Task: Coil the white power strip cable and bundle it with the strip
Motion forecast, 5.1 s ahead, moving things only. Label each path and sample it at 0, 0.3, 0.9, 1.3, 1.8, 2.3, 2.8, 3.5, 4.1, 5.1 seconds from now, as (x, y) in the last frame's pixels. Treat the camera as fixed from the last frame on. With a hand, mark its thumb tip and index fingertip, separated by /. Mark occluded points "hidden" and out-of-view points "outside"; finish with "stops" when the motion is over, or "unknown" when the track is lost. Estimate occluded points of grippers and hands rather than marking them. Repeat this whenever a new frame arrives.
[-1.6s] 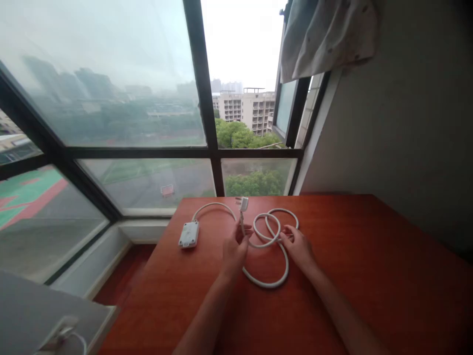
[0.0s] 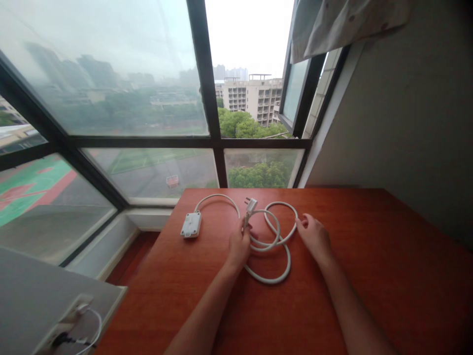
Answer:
white power strip with cable: (254, 235) (254, 234) (255, 235) (255, 234) (255, 235) (255, 228) (255, 226) (233, 218) (239, 218) (253, 226)
left hand: (250, 226)/(252, 225) (250, 226)/(251, 221) (254, 225)/(255, 223) (252, 229)/(253, 227) (253, 232)/(245, 226) (274, 264)/(272, 245) (265, 239)/(268, 242) (222, 204)/(228, 208) (227, 205)/(229, 208) (237, 204)/(242, 214)
right hand: (297, 219)/(298, 218) (285, 221)/(281, 218) (276, 229)/(272, 222) (277, 228)/(275, 227) (277, 228)/(274, 228) (278, 226)/(275, 222) (292, 216)/(291, 216) (266, 221)/(254, 225) (284, 234)/(276, 232) (287, 200)/(279, 195)

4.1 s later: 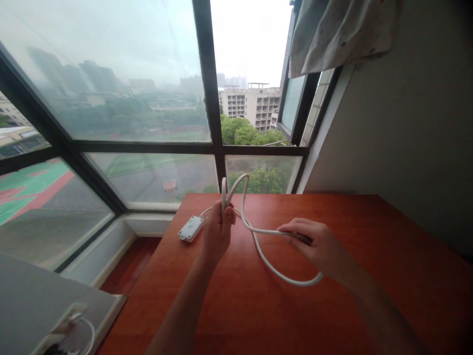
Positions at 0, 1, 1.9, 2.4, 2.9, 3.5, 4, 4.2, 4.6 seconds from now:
white power strip with cable: (242, 222) (256, 230) (250, 243) (255, 239) (263, 240) (264, 247) (268, 250) stops
left hand: (231, 209)/(232, 213) (241, 208)/(245, 218) (229, 230)/(230, 235) (241, 221)/(241, 228) (247, 220)/(250, 228) (248, 232)/(258, 239) (261, 238)/(262, 243) (262, 239)/(262, 244) (262, 242)/(249, 227)
right hand: (286, 237)/(278, 236) (287, 205)/(280, 200) (284, 229)/(277, 226) (287, 240)/(283, 233) (294, 237)/(286, 232) (282, 251)/(282, 240) (291, 250)/(289, 245) stops

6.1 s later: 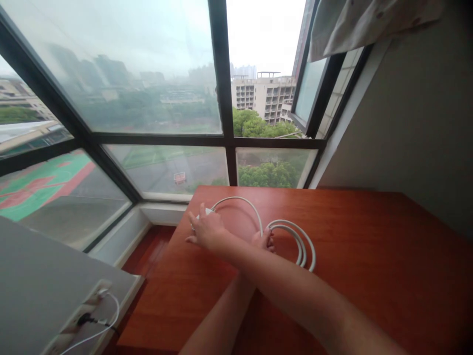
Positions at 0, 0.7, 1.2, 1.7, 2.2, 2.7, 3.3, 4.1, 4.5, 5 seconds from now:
white power strip with cable: (273, 237) (277, 241) (283, 239) (276, 239) (276, 237) (275, 238) (281, 242) (263, 243) (258, 239) (259, 235)
left hand: (273, 226)/(272, 236) (271, 227)/(270, 234) (257, 224)/(258, 227) (247, 221)/(257, 222) (246, 222)/(252, 228) (246, 222)/(251, 229) (251, 221)/(256, 226) (243, 220)/(244, 229) (242, 219)/(252, 225) (254, 219)/(255, 218)
right hand: (192, 233)/(194, 223) (271, 156)/(264, 158) (350, 222)/(335, 211) (323, 234)/(318, 228) (308, 226)/(317, 234) (296, 216)/(296, 218) (332, 219)/(322, 213) (285, 248)/(283, 244) (267, 251)/(273, 258) (253, 245)/(260, 247)

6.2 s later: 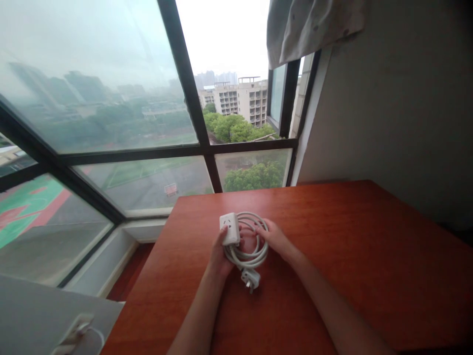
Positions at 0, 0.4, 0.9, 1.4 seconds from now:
white power strip with cable: (244, 244) (243, 245) (281, 224) (299, 214)
left hand: (228, 228)/(236, 226) (227, 230)/(236, 226) (272, 209)/(270, 209) (290, 200)/(283, 197)
right hand: (254, 228)/(253, 227) (255, 232)/(254, 223) (296, 214)/(294, 209) (314, 213)/(317, 205)

